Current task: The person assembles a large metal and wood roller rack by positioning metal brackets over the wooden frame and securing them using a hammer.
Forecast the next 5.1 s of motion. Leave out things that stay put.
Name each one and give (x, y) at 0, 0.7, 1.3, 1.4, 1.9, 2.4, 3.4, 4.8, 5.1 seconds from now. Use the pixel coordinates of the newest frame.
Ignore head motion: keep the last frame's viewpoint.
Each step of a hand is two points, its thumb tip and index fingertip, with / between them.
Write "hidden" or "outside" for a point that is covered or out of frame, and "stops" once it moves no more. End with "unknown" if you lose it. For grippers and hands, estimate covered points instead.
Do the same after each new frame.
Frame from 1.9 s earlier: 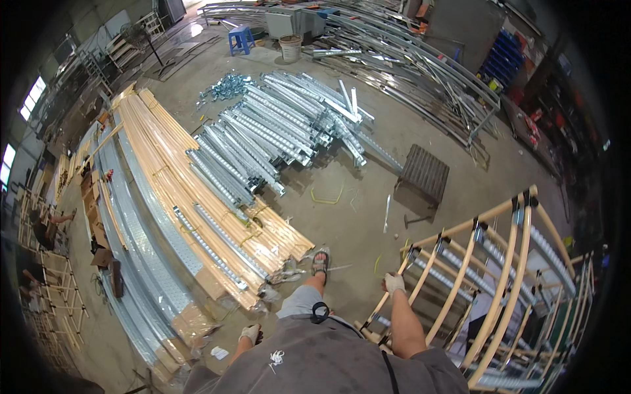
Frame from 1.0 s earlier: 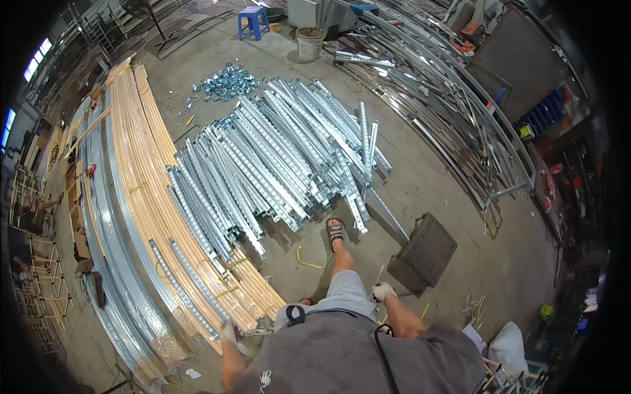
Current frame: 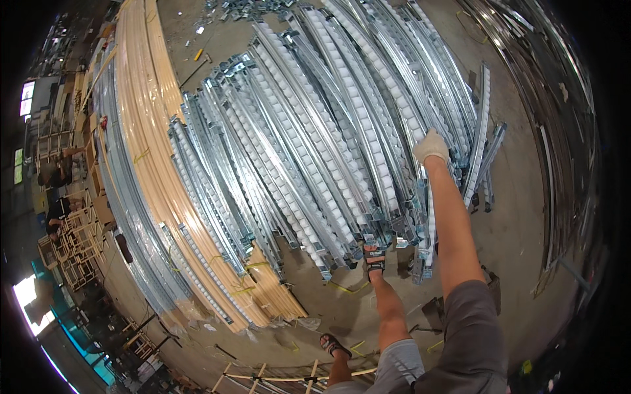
metal roller track with white wheels: (406, 110) (229, 307) outside outside outside outside outside outside outside
left hand: (254, 357)/(258, 364) (302, 393)/outside outside outside/(367, 393) outside outside outside outside outside
right hand: (419, 145)/(432, 135) (419, 283)/(434, 251) outside outside outside/(230, 391) (212, 392)/(210, 388) outside outside/(235, 393) (218, 383)/(218, 379)

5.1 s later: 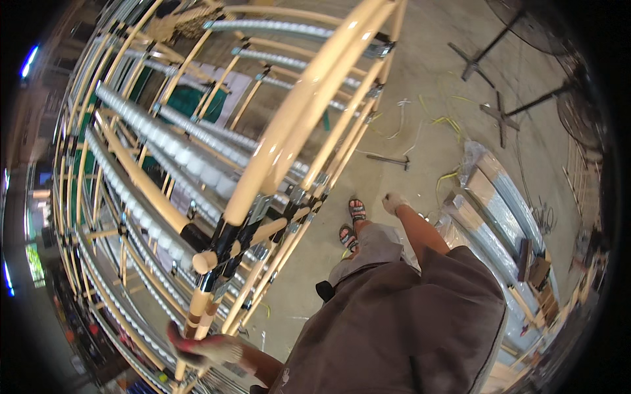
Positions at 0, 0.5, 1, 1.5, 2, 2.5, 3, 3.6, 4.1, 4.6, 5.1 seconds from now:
claw hammer with dark handle: (390, 161) (390, 161) (390, 161) (396, 162) (399, 169) (461, 182) (519, 143) (449, 36) outside outside outside
left hand: (174, 342)/(169, 329) (369, 231)/(363, 220) (382, 178)/(375, 179) (379, 162)/(379, 157) (387, 176)/(382, 170) (443, 193)/(436, 196) (409, 62)/(407, 62) (355, 65)/(350, 73) (303, 29)/(303, 38) (262, 27)/(262, 35) (222, 9)/(219, 13)
right hand: (385, 199)/(387, 200) (431, 212)/(432, 213) (434, 200)/(431, 202) (402, 200)/(397, 200) (408, 196)/(403, 197) (470, 162)/(464, 163) (513, 117)/(513, 120) (441, 24)/(444, 26) outside outside outside

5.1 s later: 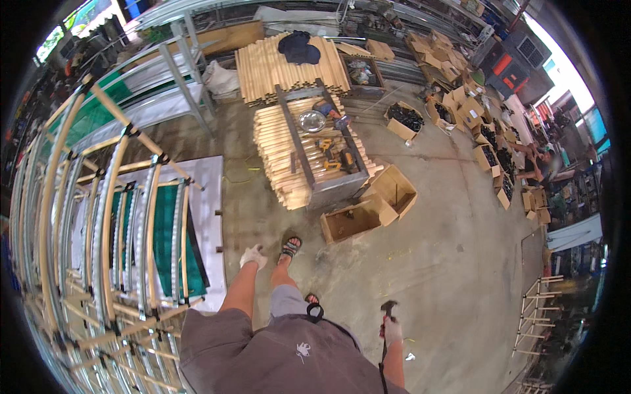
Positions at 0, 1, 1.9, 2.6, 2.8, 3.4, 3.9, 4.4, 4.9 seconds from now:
claw hammer with dark handle: (386, 325) (274, 376) (270, 392) outside outside outside outside outside hidden
left hand: (264, 259)/(260, 246) (281, 210)/(282, 200) (390, 360)/(399, 352) outside outside outside unknown
right hand: (386, 317)/(384, 321) (279, 368)/(274, 372) (266, 390)/(263, 386) outside outside outside outside outside unknown

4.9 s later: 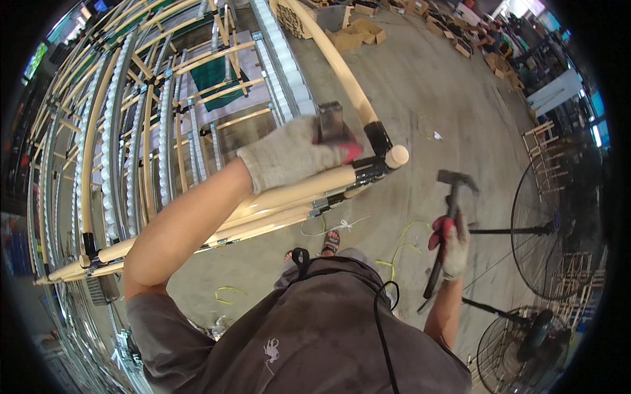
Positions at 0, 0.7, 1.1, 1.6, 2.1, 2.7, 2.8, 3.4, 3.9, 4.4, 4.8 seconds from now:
claw hammer with dark handle: (450, 215) (426, 95) (421, 51) (465, 27) (405, 83) (430, 83) (443, 59) (511, 71) (404, 112) (375, 110) (385, 71)
short square metal tube: (331, 123) (330, 128) (339, 134) (342, 134) (331, 136) (348, 129) (344, 128) (336, 125) (304, 137) (316, 146) (319, 144)
left hand: (344, 156)/(346, 143) (336, 169)/(338, 147) (342, 167)/(331, 152) (343, 169)/(331, 148) (342, 166)/(326, 149) (353, 165)/(335, 153) (351, 164)/(335, 151) (343, 161)/(330, 141) (316, 169)/(311, 154) (312, 170)/(322, 153) (323, 174)/(326, 161)
right hand: (451, 220)/(449, 205) (469, 140)/(439, 84) (479, 95)/(452, 47) (503, 94)/(471, 73) (436, 117)/(432, 86) (487, 111)/(475, 70) (488, 110)/(480, 69) (519, 67)/(495, 54) (438, 160)/(422, 111) (427, 137)/(412, 104) (452, 109)/(441, 72)

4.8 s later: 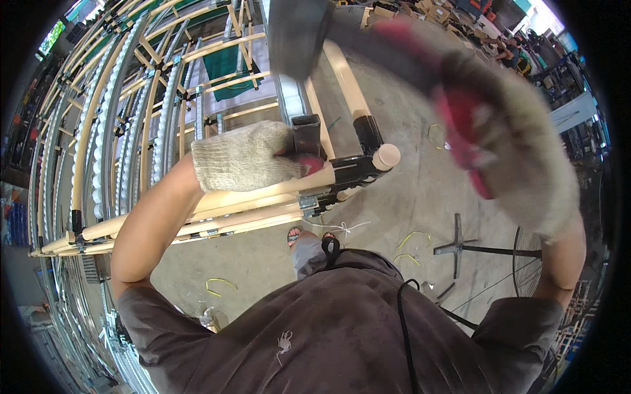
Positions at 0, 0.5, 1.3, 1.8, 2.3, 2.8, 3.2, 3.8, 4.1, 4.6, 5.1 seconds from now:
claw hammer with dark handle: (380, 51) (464, 128) (362, 256) (324, 226) (346, 229) (345, 215) (334, 217) (331, 218) (340, 212) (333, 212) (341, 244)
short square metal tube: (307, 137) (295, 117) (299, 177) (300, 194) (300, 194) (306, 189) (303, 188) (304, 189) (307, 186) (304, 187) (233, 217)
left hand: (307, 170)/(315, 156) (300, 142)/(303, 126) (297, 175)/(298, 171) (299, 173)/(300, 169) (302, 171)/(302, 167) (300, 173)/(300, 170) (300, 172)/(299, 169) (299, 167)/(298, 164) (301, 168)/(300, 165) (301, 172)/(300, 169) (239, 207)/(245, 207)
right hand: (462, 100)/(450, 59) (474, 183)/(446, 141) (363, 272)/(361, 266) (329, 246)/(336, 228) (338, 247)/(343, 233) (350, 232)/(353, 217) (339, 237)/(341, 227) (337, 238)/(343, 226) (342, 231)/(349, 221) (335, 232)/(340, 221) (336, 251)/(335, 241)

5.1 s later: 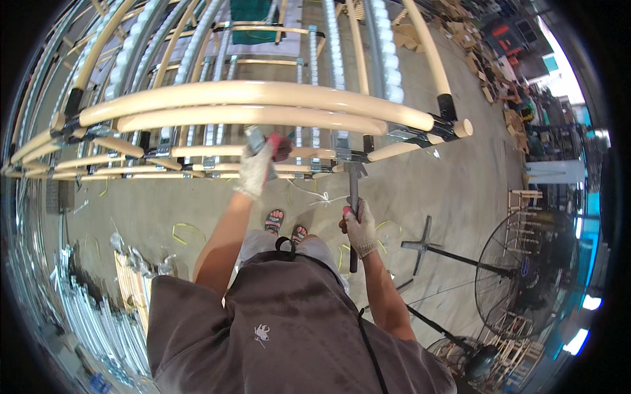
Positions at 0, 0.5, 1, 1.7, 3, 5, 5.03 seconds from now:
claw hammer with dark handle: (354, 205) (285, 192) (202, 155) (202, 144) (261, 178) (229, 166) (233, 167)
short square metal tube: (259, 148) (197, 192) (199, 163) (204, 162) (218, 195) (216, 178) (216, 179)
left hand: (272, 139)/(274, 142) (188, 180)/(194, 175) (183, 152)/(194, 152) (182, 151)/(196, 146) (219, 187)/(222, 186) (206, 174)/(217, 171) (207, 175)/(217, 172)
right hand: (348, 210)/(348, 201) (288, 195)/(283, 195) (199, 155)/(198, 160) (211, 163)/(207, 150) (255, 165)/(256, 175) (235, 174)/(237, 171) (238, 175)/(240, 173)

